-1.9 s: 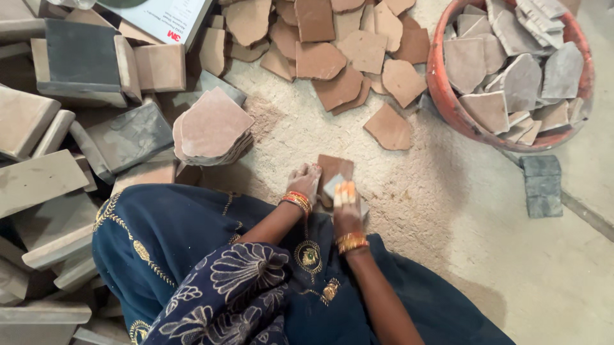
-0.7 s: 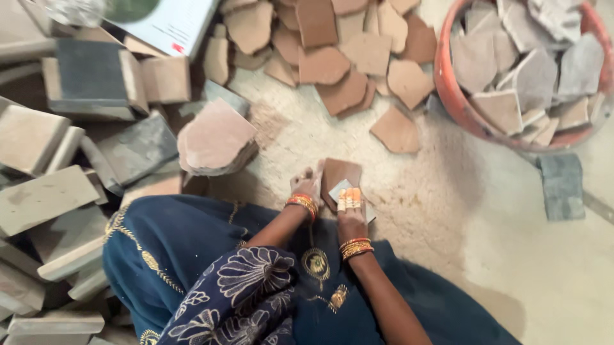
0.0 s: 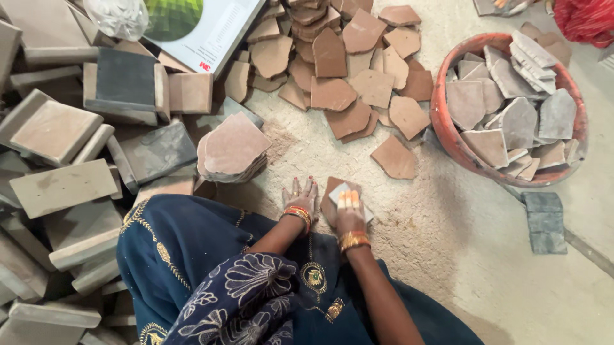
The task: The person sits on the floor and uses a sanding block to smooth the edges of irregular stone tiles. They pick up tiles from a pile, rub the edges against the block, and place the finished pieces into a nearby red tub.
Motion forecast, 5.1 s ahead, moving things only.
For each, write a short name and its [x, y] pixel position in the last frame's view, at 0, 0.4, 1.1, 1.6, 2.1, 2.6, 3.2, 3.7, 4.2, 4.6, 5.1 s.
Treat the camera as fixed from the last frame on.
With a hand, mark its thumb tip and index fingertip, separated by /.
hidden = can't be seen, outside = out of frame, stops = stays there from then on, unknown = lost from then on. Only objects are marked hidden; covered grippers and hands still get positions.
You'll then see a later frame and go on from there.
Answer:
white-grey folded sanding pad: [347, 201] [343, 221] [341, 217] [338, 224] [340, 196] [344, 198] [344, 205] [344, 226] [340, 219] [352, 198] [353, 194]
left hand: [319, 219]/[316, 180] [318, 223]/[319, 179] [317, 204]/[319, 180] [315, 236]/[315, 185] stops
right hand: [340, 207]/[344, 189] [338, 232]/[337, 215] [336, 225]/[332, 206] [334, 232]/[330, 214] [334, 210]/[335, 190] [338, 211]/[338, 188] [336, 218]/[340, 196] [347, 239]/[338, 218] [336, 230]/[331, 210] [347, 204]/[345, 189] [351, 203]/[346, 182]

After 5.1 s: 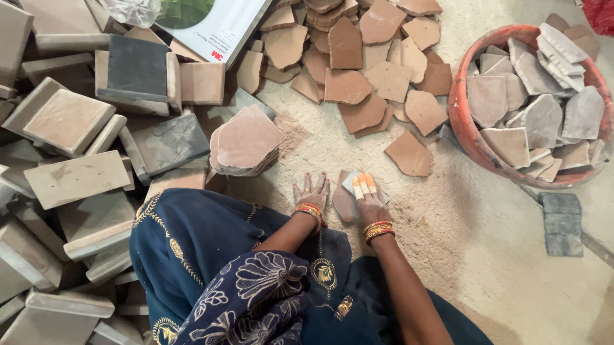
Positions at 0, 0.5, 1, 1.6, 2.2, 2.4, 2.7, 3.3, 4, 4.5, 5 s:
white-grey folded sanding pad: [364, 189] [359, 223] [360, 202] [363, 193] [367, 193] [352, 213] [358, 212] [354, 222] [359, 222] [353, 224] [357, 196]
left hand: [324, 228]/[328, 179] [324, 229]/[327, 180] [322, 231]/[326, 179] [321, 230]/[325, 179] [321, 227]/[324, 178] [317, 233]/[320, 181] stops
right hand: [361, 198]/[357, 177] [357, 233]/[354, 216] [357, 215]/[360, 195] [358, 209]/[358, 205] [363, 203]/[364, 191] [347, 223]/[350, 212] [353, 219]/[356, 202] [345, 229]/[353, 212] [353, 226]/[356, 210] [343, 227]/[349, 210] [345, 208]/[353, 186]

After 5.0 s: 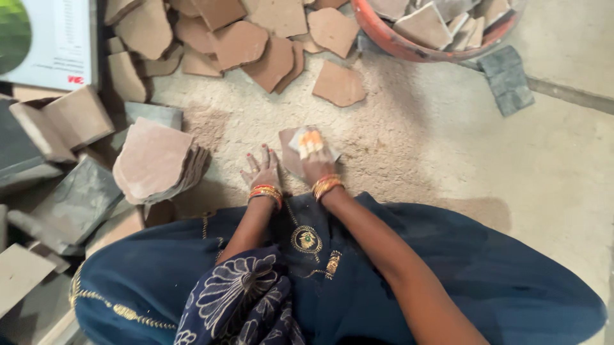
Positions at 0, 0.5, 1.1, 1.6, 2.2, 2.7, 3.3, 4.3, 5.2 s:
brown shield-shaped stone tile: [300, 151] [300, 151] [300, 151] [300, 151] [300, 151] [307, 155] [311, 159] [312, 158] [292, 156]
white-grey folded sanding pad: [313, 145] [319, 145] [326, 156] [315, 175] [306, 167] [302, 160] [325, 191] [334, 156] [356, 151]
left hand: [291, 199]/[270, 149] [290, 201]/[268, 149] [291, 196]/[271, 150] [293, 197]/[268, 146] [290, 192]/[264, 144] [288, 185]/[265, 141] [289, 195]/[263, 143] [288, 195]/[264, 146] [300, 172]/[265, 143]
right hand: [308, 161]/[305, 137] [314, 157]/[314, 144] [322, 166]/[320, 148] [311, 187]/[304, 168] [299, 178]/[294, 159] [294, 172]/[289, 152] [319, 196]/[307, 178] [329, 163]/[320, 142] [352, 156]/[355, 146]

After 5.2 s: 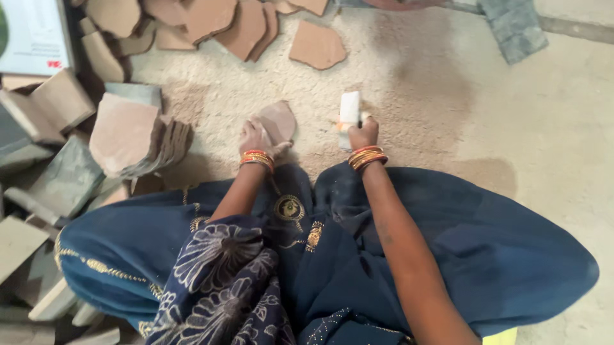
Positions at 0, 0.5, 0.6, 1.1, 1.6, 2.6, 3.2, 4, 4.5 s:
brown shield-shaped stone tile: [274, 125] [291, 130] [293, 131] [298, 130] [298, 129] [295, 145] stops
white-grey folded sanding pad: [349, 117] [308, 146] [306, 134] [316, 142] [313, 152] [318, 138] [301, 126] [316, 142] [316, 145]
left hand: [291, 143]/[254, 116] [290, 156]/[269, 134] [293, 156]/[270, 132] [299, 155]/[277, 135] [297, 154]/[275, 136] [288, 150]/[281, 139] [285, 156]/[285, 150] stops
right hand: [344, 123]/[347, 112] [310, 158]/[300, 141] [308, 146]/[297, 130] [318, 154]/[310, 136] [317, 166]/[306, 147] [317, 141]/[323, 129] [299, 126]/[311, 115] [309, 137]/[316, 132] [309, 140]/[323, 144]

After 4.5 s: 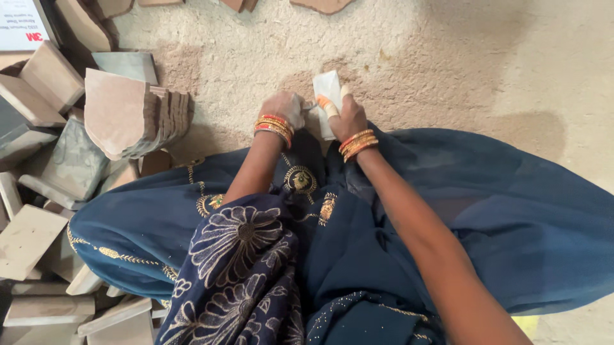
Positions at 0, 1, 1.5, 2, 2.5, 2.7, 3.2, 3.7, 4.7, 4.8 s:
white-grey folded sanding pad: [329, 103] [332, 107] [333, 100] [334, 104] [332, 101] [332, 87] [325, 95] [325, 95] [330, 92] [333, 95]
right hand: [321, 98]/[337, 101] [323, 102]/[335, 101] [325, 93]/[330, 89] [325, 96]/[332, 93] [321, 91]/[333, 88] [325, 76]/[332, 77] [315, 89]/[334, 88] [319, 90]/[336, 87] [329, 96]/[341, 89] [327, 90]/[344, 86]

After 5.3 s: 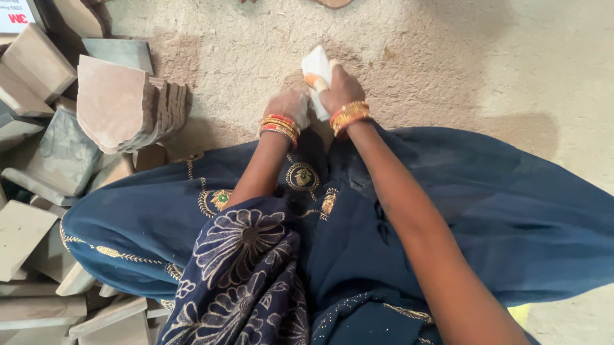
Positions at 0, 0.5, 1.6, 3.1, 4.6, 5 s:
white-grey folded sanding pad: [319, 80] [338, 107] [322, 78] [336, 83] [334, 80] [330, 87]
right hand: [312, 77]/[331, 71] [330, 99]/[343, 100] [322, 78]/[335, 72] [324, 79]/[343, 78] [339, 85]/[347, 80] [334, 92]/[342, 82]

